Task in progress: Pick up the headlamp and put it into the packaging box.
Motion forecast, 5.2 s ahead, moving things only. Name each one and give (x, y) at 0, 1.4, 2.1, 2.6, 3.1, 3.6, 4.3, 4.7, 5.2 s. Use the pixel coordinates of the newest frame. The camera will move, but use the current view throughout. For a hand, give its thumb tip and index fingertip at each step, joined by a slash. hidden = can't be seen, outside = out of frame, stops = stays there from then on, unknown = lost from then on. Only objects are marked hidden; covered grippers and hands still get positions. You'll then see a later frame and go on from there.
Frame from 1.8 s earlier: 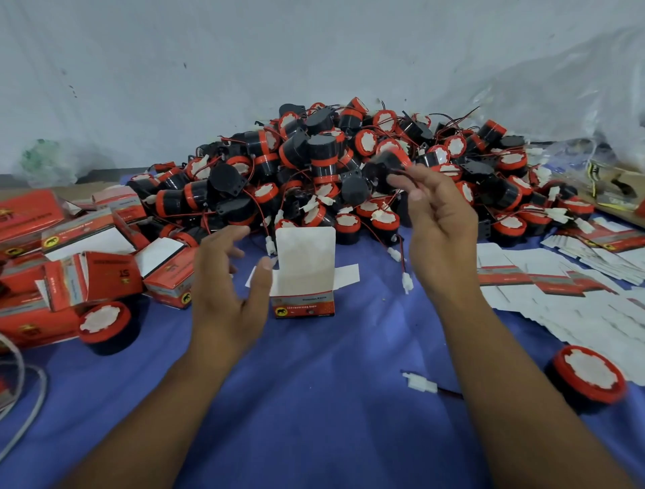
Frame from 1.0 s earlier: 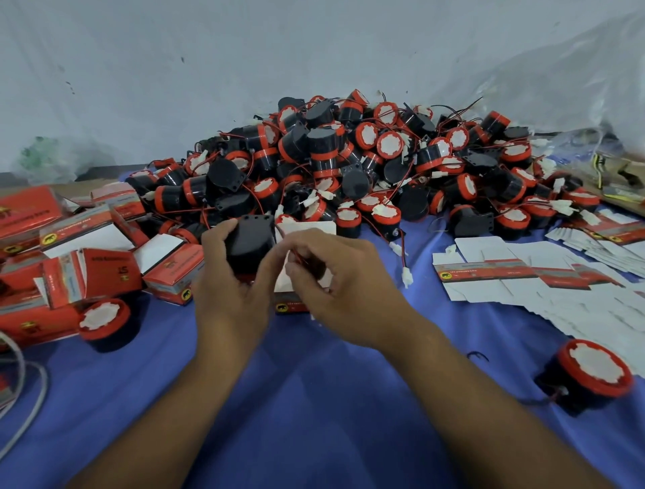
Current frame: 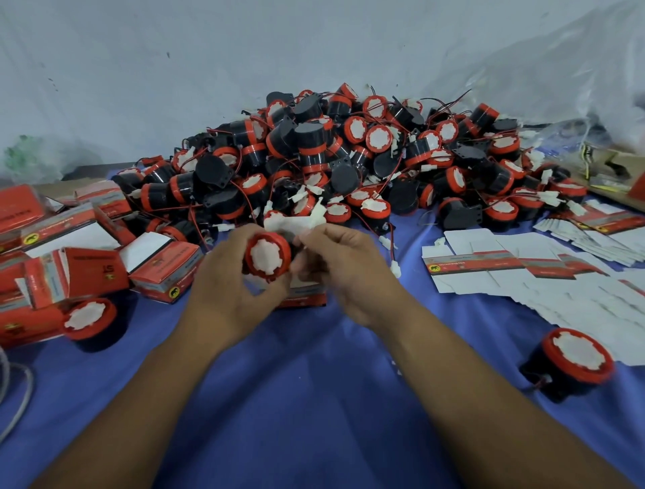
red and black round headlamp: (268, 255) (302, 270) (304, 273) (301, 275) hidden hidden hidden (307, 273) (307, 273)
red cardboard packaging box: (304, 292) (299, 284) (302, 285) (298, 286) (287, 286) (287, 278) (294, 279) (309, 280) (303, 284)
left hand: (290, 274)/(270, 235) (275, 284)/(283, 278) (286, 280)/(298, 276) (291, 279)/(289, 285) (289, 278)/(252, 244) (285, 272)/(244, 253) (289, 278)/(291, 259) (293, 279)/(299, 275) (283, 272)/(273, 247)
right hand: (303, 234)/(298, 253) (308, 246)/(329, 252) (317, 248)/(326, 246) (304, 242)/(300, 216) (285, 256)/(291, 245) (283, 276)/(281, 277) (301, 279)/(297, 292) (358, 244)/(353, 240) (318, 267)/(308, 239)

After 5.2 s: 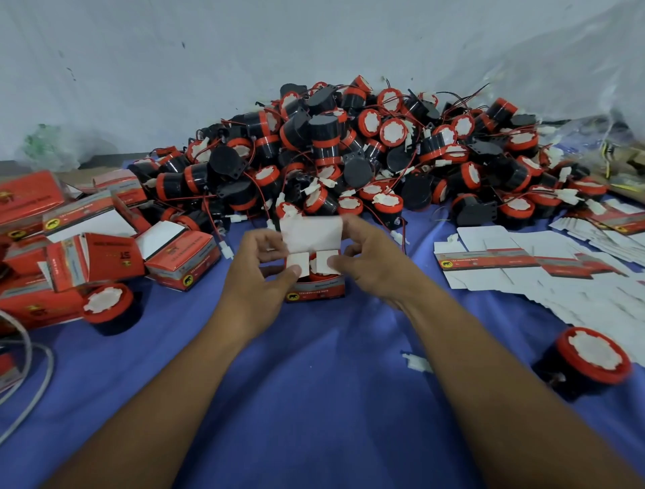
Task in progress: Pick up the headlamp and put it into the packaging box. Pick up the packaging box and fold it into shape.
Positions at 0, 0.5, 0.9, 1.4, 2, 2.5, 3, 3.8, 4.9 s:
red cardboard packaging box: (314, 276) (314, 274) (311, 279) (304, 272) (308, 271) (313, 270) (301, 273) (304, 268) (145, 208)
left hand: (295, 264)/(285, 238) (301, 284)/(307, 250) (290, 274)/(301, 251) (291, 281)/(293, 250) (301, 275)/(308, 254) (305, 274)/(318, 250) (300, 279)/(310, 241) (303, 289)/(298, 241) (160, 237)/(137, 214)
right hand: (329, 260)/(320, 231) (322, 272)/(315, 250) (321, 263)/(311, 252) (316, 272)/(301, 251) (318, 269)/(323, 269) (318, 276)/(322, 258) (321, 259)/(320, 258) (323, 258)/(323, 249) (420, 235)/(438, 225)

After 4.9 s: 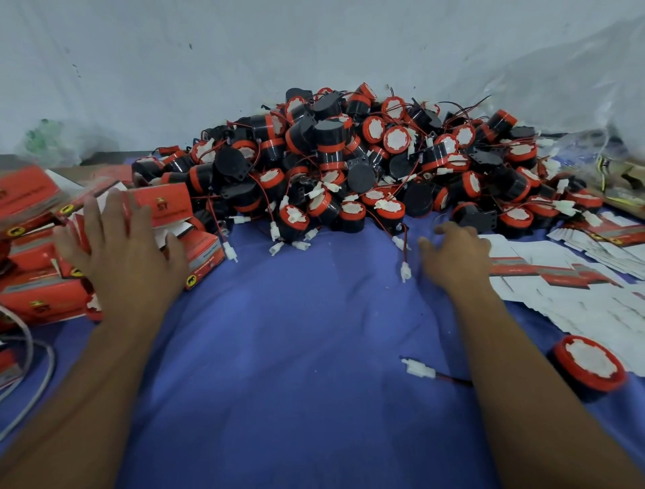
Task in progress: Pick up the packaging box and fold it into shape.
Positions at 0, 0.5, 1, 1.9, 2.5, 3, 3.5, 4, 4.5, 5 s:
red cardboard packaging box: (504, 266) (511, 270) (339, 220) (297, 257) (300, 254) (296, 256) (310, 256) (335, 252) (320, 264) (329, 277)
left hand: (165, 236)/(143, 213) (228, 239)/(230, 235) (312, 270)/(282, 210) (310, 257)/(293, 206) (293, 251)/(273, 199) (294, 243)/(290, 205) (318, 261)/(313, 226) (298, 247)/(288, 210) (298, 233)/(308, 234) (317, 254)/(305, 228)
right hand: (422, 241)/(440, 232) (442, 262)/(466, 274) (390, 194)/(390, 216) (313, 259)/(294, 235) (301, 293)/(293, 231) (291, 304)/(288, 233) (307, 276)/(305, 229) (351, 206)/(321, 228) (315, 246)/(308, 238) (317, 252)/(291, 232)

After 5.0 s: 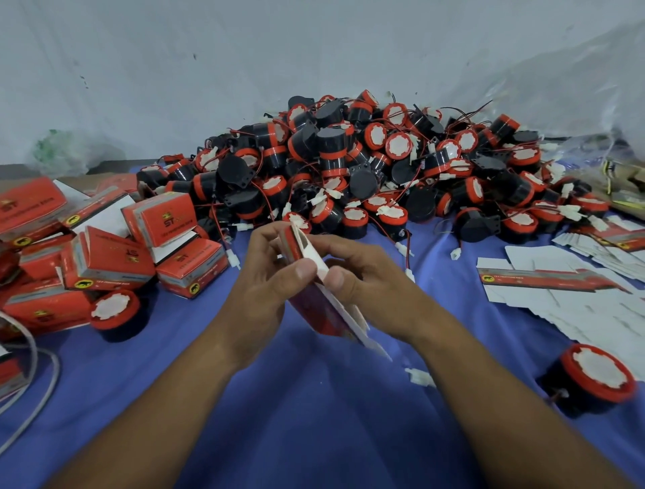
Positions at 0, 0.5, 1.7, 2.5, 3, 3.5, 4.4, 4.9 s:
red cardboard packaging box: (324, 292) (328, 277) (312, 264) (308, 251) (312, 263) (314, 261) (315, 258) (310, 278)
left hand: (317, 263)/(306, 236) (292, 237)/(313, 249) (306, 255)/(301, 234) (323, 273)/(285, 224) (331, 291)/(296, 223) (331, 284)/(292, 223) (328, 287)/(294, 222) (340, 303)/(300, 242)
right hand: (317, 262)/(292, 240) (337, 240)/(310, 220) (321, 238)/(306, 241) (323, 236)/(308, 233) (315, 251)/(309, 223) (324, 242)/(319, 209) (327, 247)/(316, 219) (311, 272)/(332, 255)

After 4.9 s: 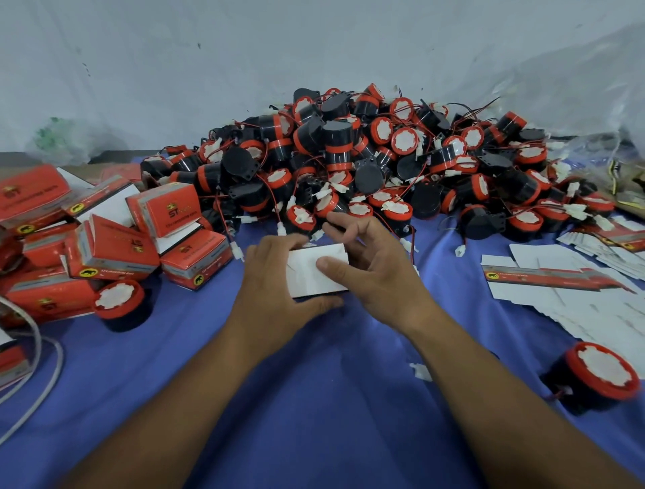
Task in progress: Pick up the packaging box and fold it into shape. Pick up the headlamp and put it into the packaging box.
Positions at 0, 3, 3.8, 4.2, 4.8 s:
red cardboard packaging box: (316, 271) (325, 274) (324, 282) (329, 279) (318, 270)
red and black round headlamp: (594, 375) (497, 294) (335, 269) hidden hidden
left hand: (346, 297)/(307, 235) (316, 295)/(305, 264) (301, 257)/(298, 276) (320, 273)/(327, 279) (303, 273)/(290, 256)
right hand: (318, 265)/(339, 249) (498, 337)/(473, 269) (333, 272)/(340, 272) (317, 254)/(328, 261) (307, 287)/(306, 294)

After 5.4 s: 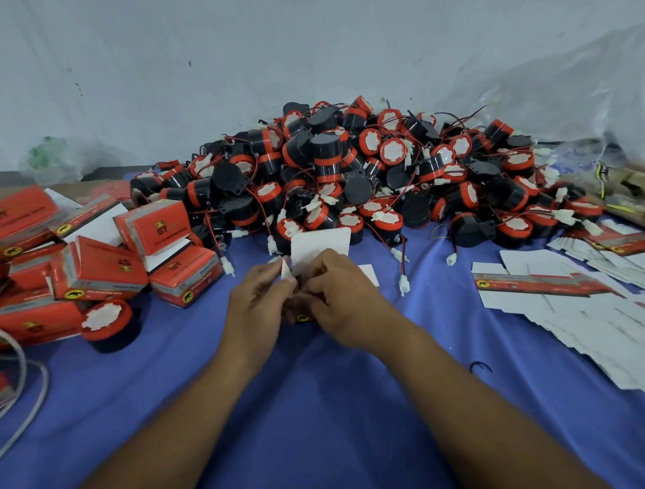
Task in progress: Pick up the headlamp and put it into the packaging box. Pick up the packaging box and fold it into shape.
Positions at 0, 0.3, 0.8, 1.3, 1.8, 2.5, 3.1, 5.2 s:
red cardboard packaging box: (312, 282) (313, 279) (315, 295) (315, 297) (316, 301) (318, 309) (308, 293) hidden
left hand: (289, 275)/(303, 263) (296, 271)/(295, 253) (304, 284)/(311, 262) (296, 279)/(309, 262) (287, 295)/(309, 275) (302, 305)/(312, 281) (298, 299)/(300, 274) (179, 233)/(162, 201)
right hand: (294, 291)/(295, 301) (293, 299)/(304, 315) (334, 252)/(344, 259) (313, 288)/(309, 267) (317, 298)/(308, 273) (322, 291)/(301, 278) (317, 291)/(309, 277) (470, 277)/(485, 282)

